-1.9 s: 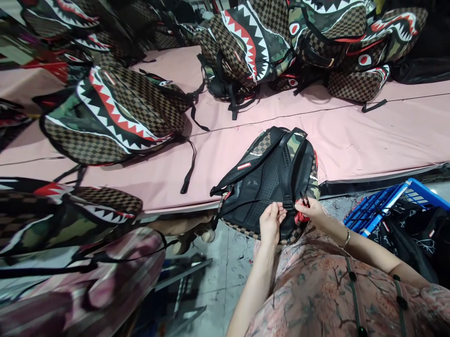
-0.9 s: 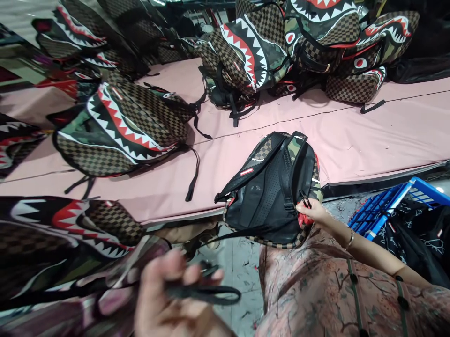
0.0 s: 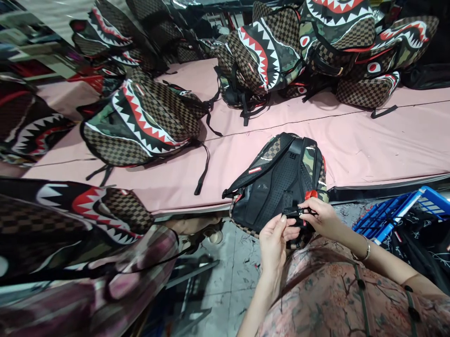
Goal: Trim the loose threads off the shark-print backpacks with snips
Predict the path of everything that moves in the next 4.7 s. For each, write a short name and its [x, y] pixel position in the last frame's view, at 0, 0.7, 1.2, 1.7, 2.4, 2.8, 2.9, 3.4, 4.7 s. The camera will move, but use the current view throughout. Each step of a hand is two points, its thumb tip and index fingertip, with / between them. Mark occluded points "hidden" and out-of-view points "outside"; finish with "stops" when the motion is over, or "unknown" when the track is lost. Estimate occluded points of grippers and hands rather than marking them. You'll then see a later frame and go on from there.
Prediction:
red thread snips: [310, 198] [309, 193] [304, 199] [307, 191] [327, 182] [328, 219] [320, 201] [306, 189] [301, 197]
left hand: [288, 218]/[286, 216] [286, 218]/[288, 223] [290, 223]/[289, 218] [286, 221]/[284, 215] [250, 237]/[268, 253] [319, 217]/[314, 218] [310, 214]/[306, 216] [298, 204]/[298, 203] [289, 201]/[285, 206]
right hand: [302, 213]/[298, 210] [304, 206]/[301, 202] [292, 202]/[295, 203] [301, 210]/[297, 205] [330, 189]/[327, 184] [318, 208]/[323, 213] [308, 202]/[316, 204] [296, 187]/[302, 191] [289, 191]/[296, 195]

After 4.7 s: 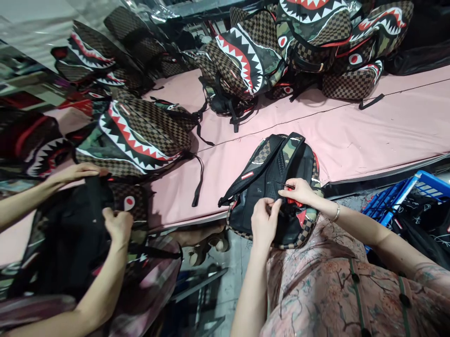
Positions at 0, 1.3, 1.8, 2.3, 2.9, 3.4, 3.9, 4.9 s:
red thread snips: [292, 197] [298, 201] [301, 200] [310, 201] [305, 213] [305, 213] [305, 211] [307, 200]
left hand: [279, 202]/[277, 208] [290, 207]/[290, 204] [281, 200]/[286, 211] [291, 209]/[291, 208] [292, 210]/[292, 207] [293, 210]/[292, 206] [292, 210]/[292, 207] [286, 210]/[285, 211]
right hand: [279, 192]/[287, 195] [293, 209]/[293, 205] [297, 209]/[296, 205] [312, 202]/[307, 204] [305, 213]/[309, 220] [305, 213]/[309, 220] [305, 211]/[306, 216] [305, 199]/[303, 203]

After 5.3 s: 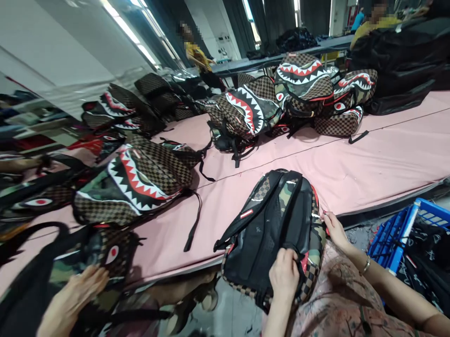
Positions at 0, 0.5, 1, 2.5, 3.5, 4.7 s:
red thread snips: [324, 219] [314, 205] [304, 205] [255, 198] [275, 194] [256, 177]
checkered shark-print backpack: [274, 236] [273, 240] [267, 199] [251, 207] [265, 198] [233, 223]
right hand: [323, 217]/[321, 220] [307, 208]/[310, 207] [295, 222]/[284, 204] [241, 201]/[241, 193] [258, 210]/[265, 179] [242, 195]/[238, 187]

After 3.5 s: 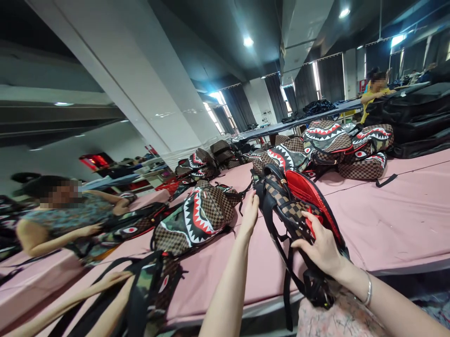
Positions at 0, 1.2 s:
red thread snips: [309, 225] [298, 210]
checkered shark-print backpack: [301, 229] [283, 242]
left hand: [259, 194]/[260, 196] [258, 223]/[258, 220]
right hand: [297, 237]/[302, 212] [289, 222]/[286, 216]

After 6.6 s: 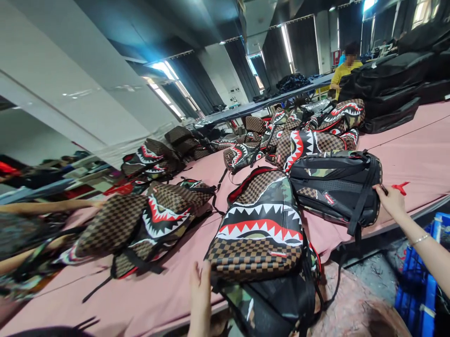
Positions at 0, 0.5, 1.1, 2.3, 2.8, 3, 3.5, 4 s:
red thread snips: [399, 188] [382, 210] [358, 241] [327, 193] [334, 194] [383, 237] hidden hidden
checkered shark-print backpack with open red-lined top: hidden [269, 233] [296, 272] [303, 260] [297, 251] [301, 247] [295, 247] [295, 251]
right hand: [378, 186]/[376, 186] [311, 219]/[310, 220] [344, 252]/[343, 238] [315, 202]/[315, 201] [323, 201]/[323, 201] [370, 233]/[370, 233] [405, 285]/[410, 294] [395, 288]/[400, 293]

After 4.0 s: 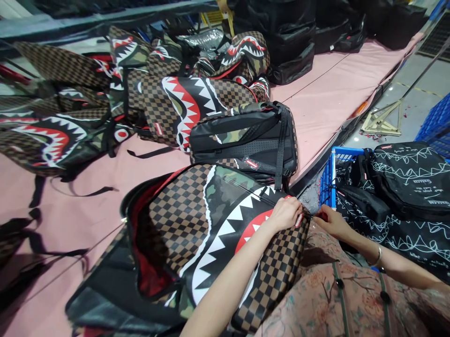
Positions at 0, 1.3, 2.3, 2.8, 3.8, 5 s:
red thread snips: hidden [324, 217] [316, 209] [318, 192] [309, 197] [307, 196]
left hand: [301, 210]/[300, 213] [296, 230]/[297, 233] [259, 223]/[255, 200] [258, 225]/[254, 205] stops
right hand: [314, 218]/[318, 219] [315, 238]/[312, 233] [309, 216]/[306, 213] [315, 213]/[309, 210] [308, 218]/[303, 220] [308, 214]/[306, 213]

